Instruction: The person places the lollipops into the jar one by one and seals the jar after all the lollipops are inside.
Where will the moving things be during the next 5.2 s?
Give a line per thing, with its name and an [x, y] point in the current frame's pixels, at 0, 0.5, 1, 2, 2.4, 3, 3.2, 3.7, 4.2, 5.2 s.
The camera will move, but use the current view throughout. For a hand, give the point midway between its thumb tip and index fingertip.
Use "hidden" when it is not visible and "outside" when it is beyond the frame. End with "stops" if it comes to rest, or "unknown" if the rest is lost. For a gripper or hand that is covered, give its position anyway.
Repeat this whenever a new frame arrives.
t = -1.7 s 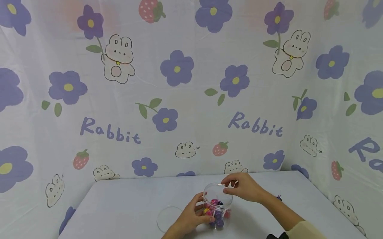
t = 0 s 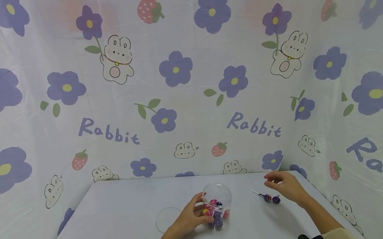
purple lollipop: [276, 199] [276, 199] [276, 199] [266, 192] [255, 187] [235, 181] [228, 183] [216, 190] [210, 193] hidden
right hand: [260, 176] [269, 181] [273, 186] [270, 181] [259, 177] [242, 171] [236, 172] [224, 177] [217, 180] [222, 176]

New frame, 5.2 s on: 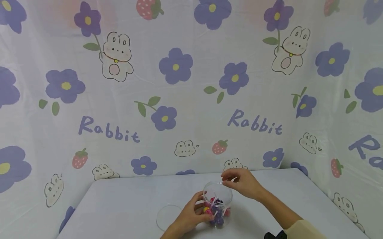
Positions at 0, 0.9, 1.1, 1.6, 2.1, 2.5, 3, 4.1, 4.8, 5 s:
purple lollipop: [267, 196] [267, 196] [267, 196] [267, 196] [265, 196] [263, 197] [255, 187] [233, 179] [223, 180] [220, 181]
right hand: [222, 174] [240, 171] [243, 172] [251, 177] [253, 184] [252, 180] [255, 176] [240, 169] [232, 170] [229, 171]

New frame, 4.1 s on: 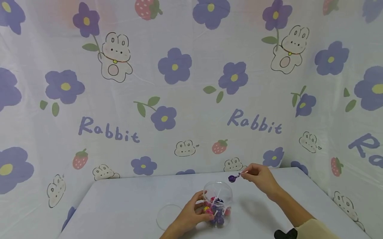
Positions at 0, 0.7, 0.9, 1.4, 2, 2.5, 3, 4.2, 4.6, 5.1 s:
purple lollipop: [233, 179] [223, 179] [219, 181] [213, 184] hidden hidden hidden hidden hidden hidden
left hand: [212, 194] [212, 194] [212, 194] [212, 194] [212, 194] [212, 194] [212, 194] [180, 188] [170, 203] [173, 205]
right hand: [240, 169] [232, 169] [228, 170] [222, 173] [219, 173] [222, 173] [222, 189] [219, 197] stops

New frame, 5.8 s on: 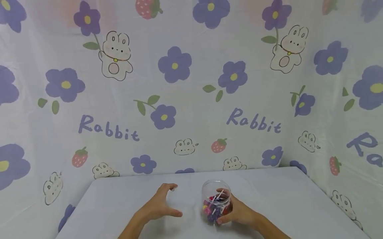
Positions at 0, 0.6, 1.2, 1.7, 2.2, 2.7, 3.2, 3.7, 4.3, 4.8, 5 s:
clear round jar lid: [180, 203] [186, 195] [199, 183] [213, 185] [219, 190] [219, 189] [218, 191] stops
left hand: [184, 191] [189, 185] [205, 174] [218, 177] [225, 184] [226, 183] [225, 185] [217, 183] stops

